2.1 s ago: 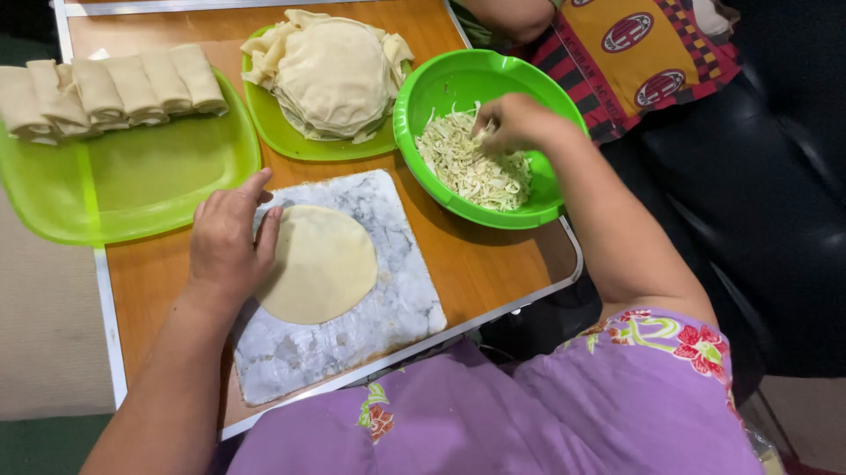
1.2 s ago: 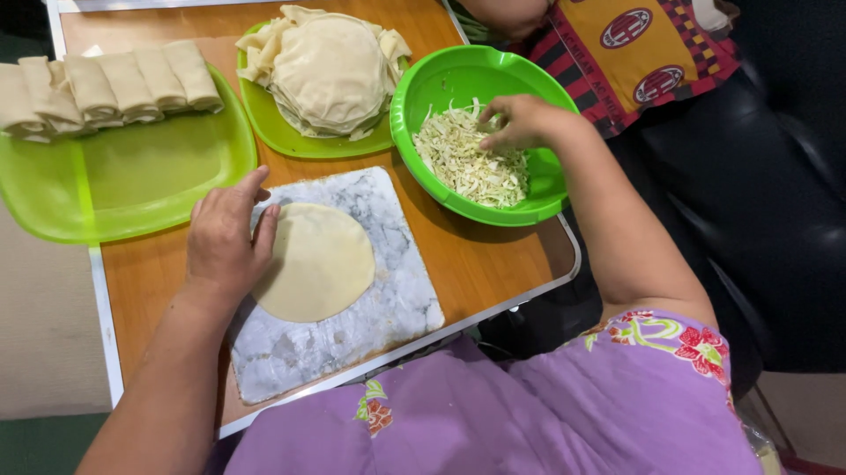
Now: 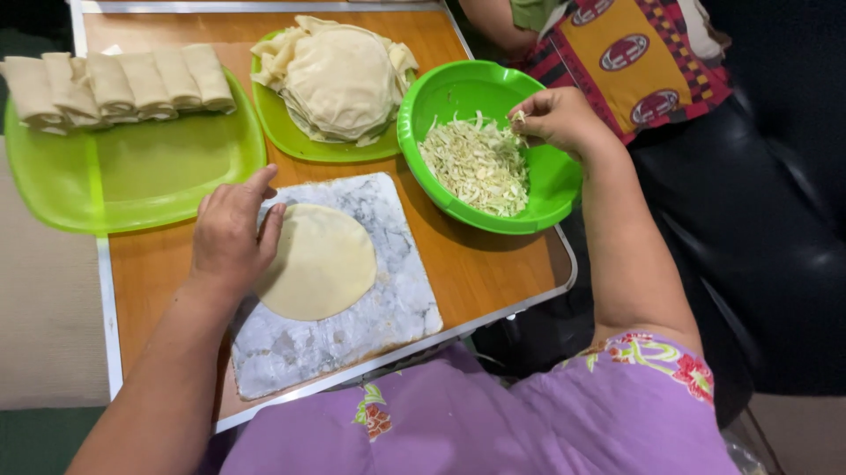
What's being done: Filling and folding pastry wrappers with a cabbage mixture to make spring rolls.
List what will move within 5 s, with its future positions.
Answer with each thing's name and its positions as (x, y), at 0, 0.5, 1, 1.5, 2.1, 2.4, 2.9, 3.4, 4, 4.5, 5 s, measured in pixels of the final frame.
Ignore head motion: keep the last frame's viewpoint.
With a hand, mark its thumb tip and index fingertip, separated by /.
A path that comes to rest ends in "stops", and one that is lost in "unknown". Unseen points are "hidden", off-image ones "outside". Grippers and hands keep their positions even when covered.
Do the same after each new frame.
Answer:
pinch of shredded cabbage: (518, 125) (378, 184) (309, 278) (301, 273) (295, 277) (298, 283) (288, 279) (291, 278) (285, 274) (288, 281) (288, 284)
left hand: (281, 207)/(272, 168) (268, 202)/(255, 161) (253, 203)/(236, 162) (264, 235)/(258, 205) (290, 268)/(297, 249) (282, 279)/(281, 273) (294, 311)/(284, 249) (293, 299)/(277, 271) (285, 304)/(278, 254) (293, 301)/(279, 270) (283, 307)/(274, 278)
right hand: (516, 122)/(514, 120) (384, 182)/(372, 178) (315, 274)/(299, 275) (317, 256)/(294, 245) (314, 248)/(311, 242) (305, 263)/(305, 250) (303, 288)/(301, 262) (301, 263)/(293, 256) (329, 269)/(318, 251) (304, 278)/(306, 260) (310, 293)/(292, 266)

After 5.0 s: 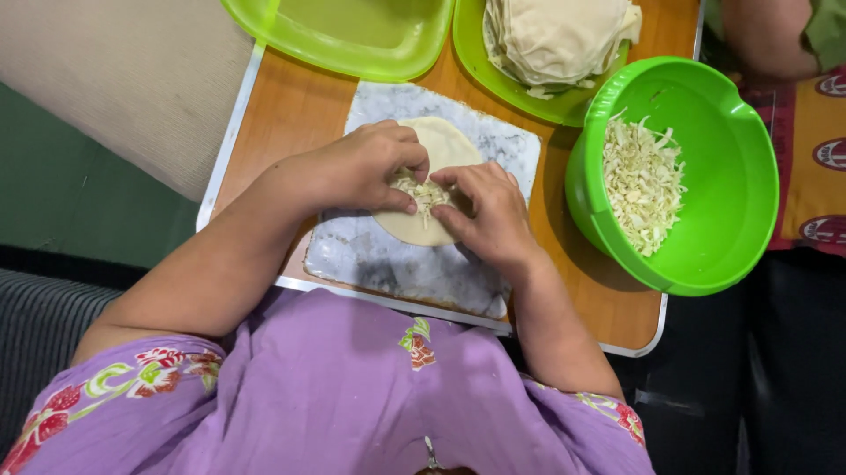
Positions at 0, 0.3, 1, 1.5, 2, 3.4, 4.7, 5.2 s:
round pastry wrapper: (426, 181) (426, 181) (426, 181) (426, 181) (426, 181) (426, 181) (440, 165) (442, 168)
left hand: (408, 212)/(416, 181) (403, 219)/(423, 174) (407, 218)/(416, 186) (409, 228)/(438, 166) (429, 224)/(448, 190) (408, 193)/(426, 156) (421, 228)/(433, 186) (435, 174)/(440, 155)
right hand: (436, 214)/(438, 180) (438, 210)/(438, 175) (425, 208)/(427, 199) (514, 174)/(522, 165) (646, 176)/(650, 141) (429, 204)/(437, 170) (441, 195)/(441, 187) (451, 176)/(454, 163)

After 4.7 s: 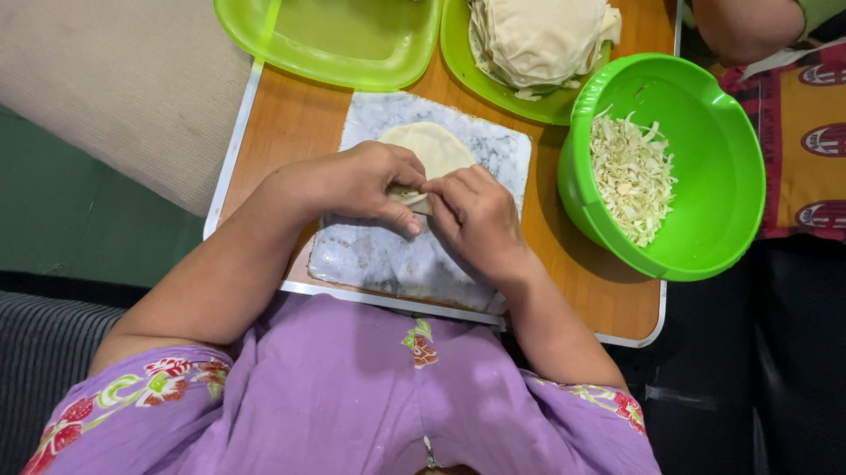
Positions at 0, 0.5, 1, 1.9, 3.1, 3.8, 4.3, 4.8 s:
round pastry wrapper: (424, 169) (427, 172) (432, 170) (427, 170) (425, 167) (419, 177) (407, 187) (405, 190)
left hand: (412, 232)/(423, 191) (424, 179)/(428, 160) (417, 186)/(427, 185) (441, 232)/(449, 213) (461, 172)/(462, 150) (438, 156)/(477, 143) (449, 171)/(458, 169) (446, 170)/(461, 175)
right hand: (430, 199)/(430, 191) (439, 181)/(442, 168) (442, 188)/(441, 184) (480, 239)/(477, 218) (440, 216)/(437, 201) (428, 231)/(419, 215) (417, 243)/(415, 232) (416, 248)/(412, 236)

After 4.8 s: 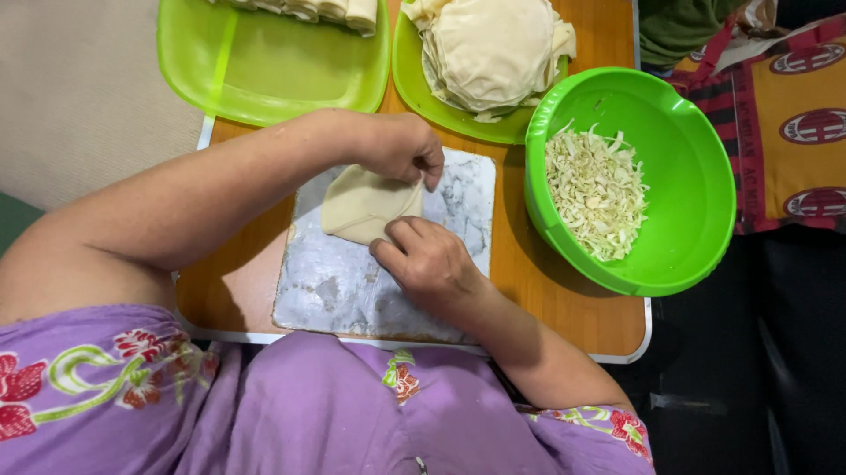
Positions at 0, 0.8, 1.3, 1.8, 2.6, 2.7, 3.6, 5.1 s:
round pastry wrapper: (373, 206) (373, 207) (372, 208) (375, 202) (373, 190) stops
left hand: (414, 185)/(430, 188) (420, 185)/(442, 195) (416, 181)/(413, 177) (406, 171)/(418, 154) (390, 269)/(396, 231) (391, 271)/(394, 239) (391, 265)/(396, 235) (395, 271)/(397, 231)
right hand: (386, 260)/(381, 248) (390, 261)/(383, 247) (391, 264)/(384, 251) (391, 251)/(378, 235) (407, 225)/(398, 176) (424, 218)/(409, 167) (430, 170)/(420, 152) (420, 154)/(423, 127)

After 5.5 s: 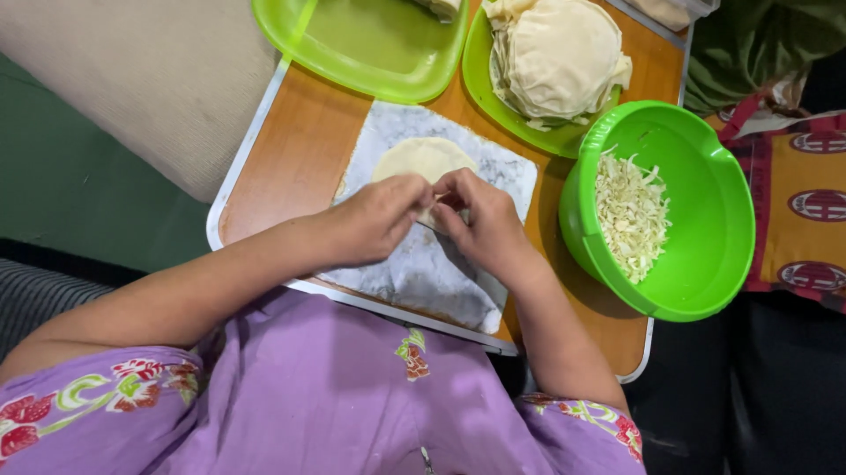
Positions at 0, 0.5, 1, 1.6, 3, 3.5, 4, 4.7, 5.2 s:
round pastry wrapper: (423, 178) (422, 177) (426, 178) (438, 182) (446, 192) (443, 191) (438, 195) stops
left hand: (415, 215)/(422, 204) (366, 217)/(369, 189) (387, 201)/(389, 196) (403, 219)/(419, 204) (412, 211)/(416, 200) (409, 164)/(425, 147) (415, 160)/(418, 154) (423, 150)/(426, 146) (430, 156)/(434, 151)
right hand: (437, 209)/(440, 193) (402, 227)/(399, 200) (404, 224)/(401, 203) (436, 221)/(445, 190) (434, 227)/(438, 207) (427, 236)/(429, 216) (426, 243)/(425, 227) (425, 253)/(423, 236) (424, 253)/(423, 239)

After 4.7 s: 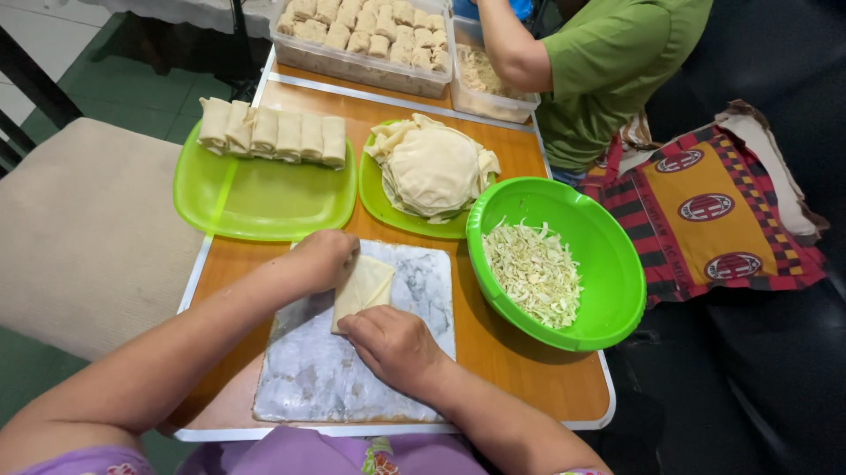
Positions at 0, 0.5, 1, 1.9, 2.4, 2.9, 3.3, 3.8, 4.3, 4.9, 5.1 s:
left hand: (349, 261)/(351, 257) (355, 263)/(358, 259) (378, 272)/(367, 265) (383, 278)/(381, 273) (392, 280)/(399, 267) (394, 281)/(392, 277) (390, 274)/(399, 274) (381, 277)/(391, 276) (387, 270)/(395, 265) (337, 279)/(344, 269) (344, 277)/(341, 267)
right hand: (354, 339)/(346, 325) (353, 340)/(346, 327) (353, 341)/(346, 328) (353, 345)/(344, 334) (353, 347)/(344, 336) stops

